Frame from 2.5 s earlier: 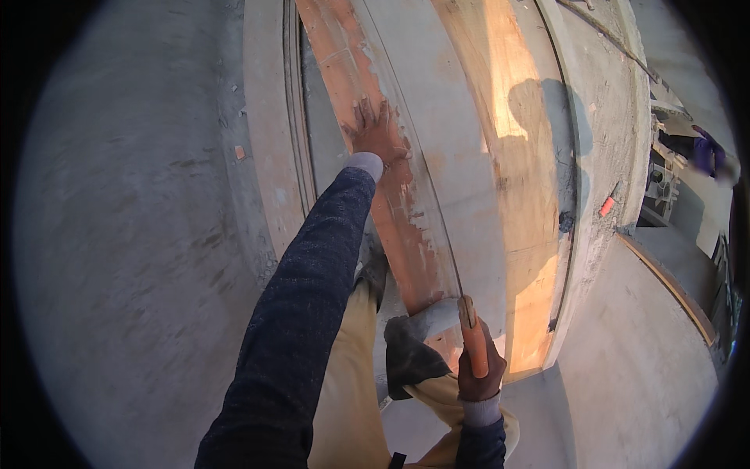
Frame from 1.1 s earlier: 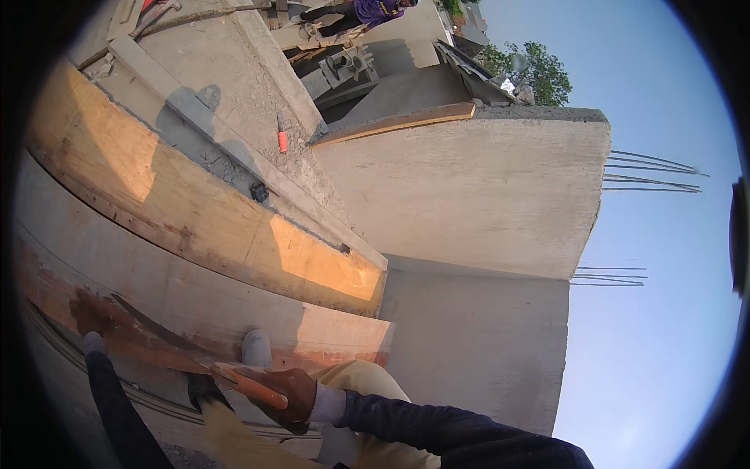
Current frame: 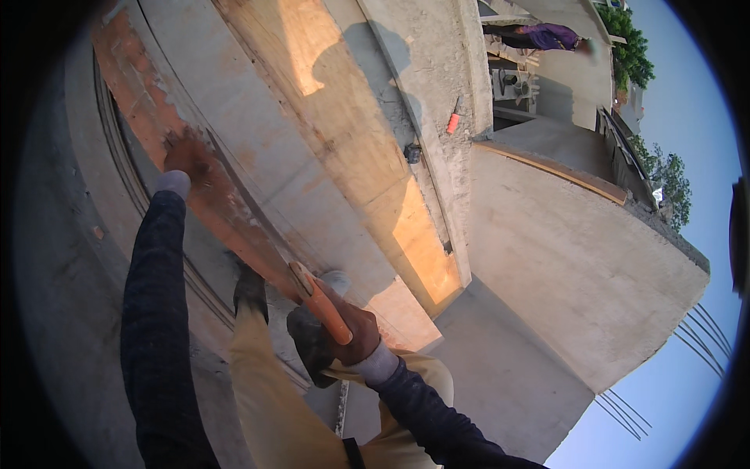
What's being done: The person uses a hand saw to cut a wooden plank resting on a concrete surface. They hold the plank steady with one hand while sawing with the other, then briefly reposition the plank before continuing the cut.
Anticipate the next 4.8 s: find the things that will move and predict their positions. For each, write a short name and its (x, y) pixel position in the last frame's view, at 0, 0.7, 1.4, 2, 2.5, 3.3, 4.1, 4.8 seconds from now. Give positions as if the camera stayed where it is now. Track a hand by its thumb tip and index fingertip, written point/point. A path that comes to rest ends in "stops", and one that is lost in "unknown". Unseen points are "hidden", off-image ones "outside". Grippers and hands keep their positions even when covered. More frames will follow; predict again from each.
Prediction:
hand saw with orange handle: (293, 267) (301, 279) (333, 284) (318, 271) (330, 267) (314, 253) (278, 194) (331, 272)
left hand: (204, 170)/(195, 127) (200, 140)/(180, 126) (224, 123)/(202, 134) (227, 133)/(204, 136) (228, 131)/(204, 132) (230, 133)/(208, 132) (235, 124)/(214, 124) (230, 131)/(201, 123)
right hand: (324, 324)/(321, 287) (340, 341)/(334, 301) (372, 331)/(357, 298) (351, 308)/(334, 278) (362, 300)/(344, 275) (343, 284)/(331, 265) (311, 236)/(301, 212) (364, 305)/(351, 292)

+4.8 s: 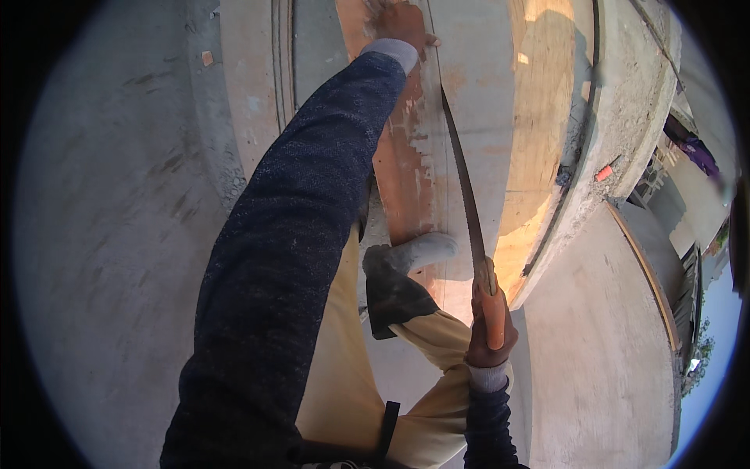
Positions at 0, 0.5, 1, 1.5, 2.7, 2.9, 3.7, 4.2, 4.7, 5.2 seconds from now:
hand saw with orange handle: (478, 249) (446, 142) (439, 139) (434, 141) (429, 142) (427, 138) (431, 140) stops
left hand: (431, 40)/(402, 12) (420, 39)/(390, 17) (393, 73)/(387, 13) (391, 88)/(395, 14) (382, 86)/(382, 16) (382, 87)/(383, 14) (376, 83)/(380, 14) (375, 82)/(381, 14) (380, 80)/(380, 13) (381, 83)/(383, 18)
right hand: (488, 300)/(486, 281) (446, 187)/(462, 156) (432, 188)/(448, 157) (427, 189)/(439, 166) (420, 186)/(432, 163) (416, 188)/(428, 163) (420, 186)/(437, 153) (417, 187)/(437, 154) (422, 186)/(442, 154) (420, 189)/(443, 156)

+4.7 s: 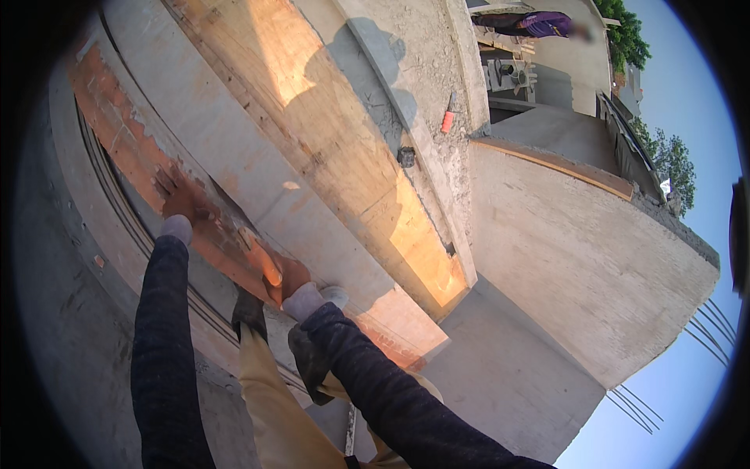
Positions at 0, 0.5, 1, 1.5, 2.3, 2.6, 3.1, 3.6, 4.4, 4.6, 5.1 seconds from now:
hand saw with orange handle: (245, 236) (250, 236) (245, 229) (298, 291) (256, 220) (319, 299) (323, 304) (317, 303) (292, 266) (314, 290) (300, 271)
left hand: (204, 209)/(169, 161) (205, 212)/(174, 163) (207, 214)/(171, 159) (209, 213)/(174, 162) (216, 205)/(181, 155) (212, 183)/(177, 159) (202, 174)/(177, 156) (196, 177)/(171, 159) (198, 171)/(175, 154) (203, 178)/(176, 157) (206, 179)/(176, 150)
right hand: (263, 275)/(260, 242) (266, 277)/(264, 242) (262, 265)/(256, 234) (342, 337)/(326, 312) (289, 259)/(280, 236) (369, 345)/(343, 326) (360, 350)/(351, 335) (346, 334)/(335, 319) (319, 298)/(312, 280) (347, 328)/(337, 310) (333, 305)/(321, 283)

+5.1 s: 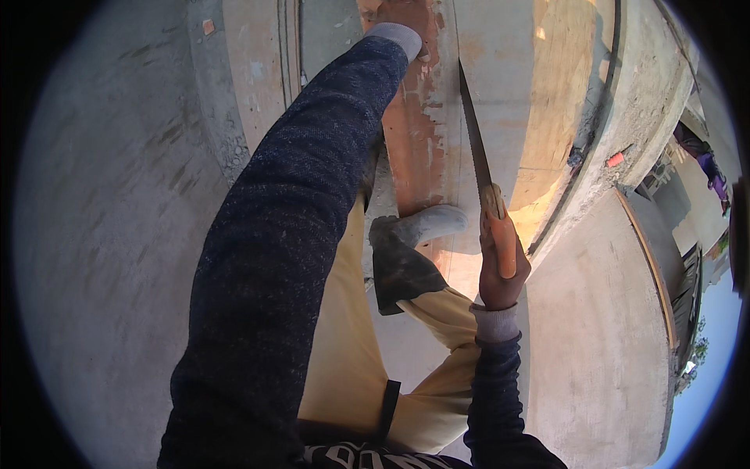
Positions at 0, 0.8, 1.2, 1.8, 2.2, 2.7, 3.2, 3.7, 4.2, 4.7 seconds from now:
hand saw with orange handle: (486, 185) (487, 236) (484, 207) (487, 240) (487, 241) (485, 248) (484, 243) (479, 242) (474, 185) (453, 175)
wide grey and reddish wooden plank: (457, 106) (457, 106) (457, 106) (457, 106) (457, 106) (457, 106) (457, 106) (457, 106) (457, 106) (439, 117)
left hand: (428, 26)/outside (419, 39)/outside (414, 33)/outside (425, 47)/outside (419, 43)/outside (420, 35)/outside (410, 46)/outside (414, 46)/outside (413, 55)/outside (387, 121)/(369, 114)
right hand: (492, 240)/(499, 213) (490, 286)/(492, 268) (492, 257)/(493, 235) (491, 288)/(495, 267) (491, 286)/(493, 267) (488, 295)/(494, 276) (492, 296)/(493, 275) (483, 296)/(488, 271) (475, 229)/(483, 203) (437, 220)/(456, 194)

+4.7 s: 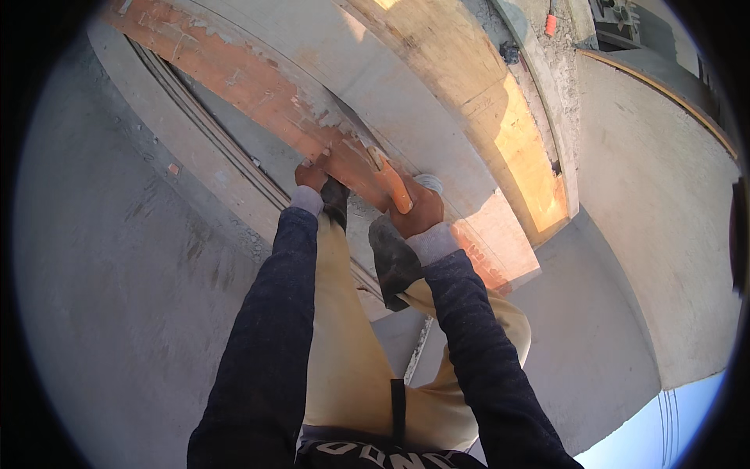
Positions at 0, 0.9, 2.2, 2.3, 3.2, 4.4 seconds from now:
hand saw with orange handle: (375, 155) (381, 161) (396, 142) (393, 142) (453, 117) (398, 139)
wide grey and reddish wooden plank: (357, 117) (375, 118) (394, 114) (391, 111) (416, 82) (404, 121)
left hand: (328, 149)/(319, 152) (350, 150)/(331, 150) (345, 159)/(361, 152) (361, 164)/(368, 153) (372, 178)/(396, 173) (352, 136)/(356, 133)
right hand: (390, 201)/(391, 168) (392, 206)/(395, 171) (426, 165)/(410, 141) (425, 163)/(409, 145) (486, 152)/(479, 128) (431, 166)/(415, 141)

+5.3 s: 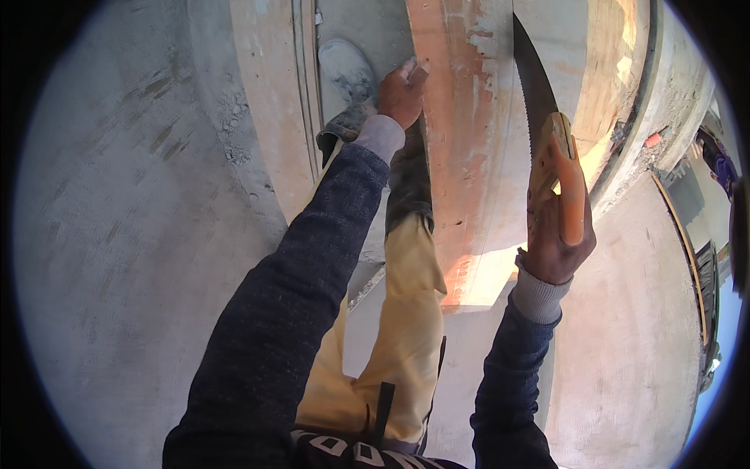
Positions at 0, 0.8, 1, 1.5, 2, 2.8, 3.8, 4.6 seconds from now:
hand saw with orange handle: (551, 135) (546, 120) (548, 121) (540, 128) (537, 118) (544, 82) (539, 93) (530, 137)
wide grey and reddish wooden plank: (498, 100) (492, 97) (490, 107) (498, 111) (507, 116) stops
left hand: (430, 66)/(421, 65) (413, 46)/(400, 53) (417, 46)/(401, 53) (423, 39)/(404, 40) (450, 27)/(424, 30) (462, 22)/(438, 21) (461, 24)/(440, 23) (449, 22)/(430, 21)
right hand: (559, 193)/(567, 153) (540, 170)/(552, 136) (540, 166)/(553, 132) (531, 186)/(549, 151) (539, 174)/(554, 143) (542, 143)/(552, 117) (543, 153)/(551, 128) (539, 198)/(545, 175)

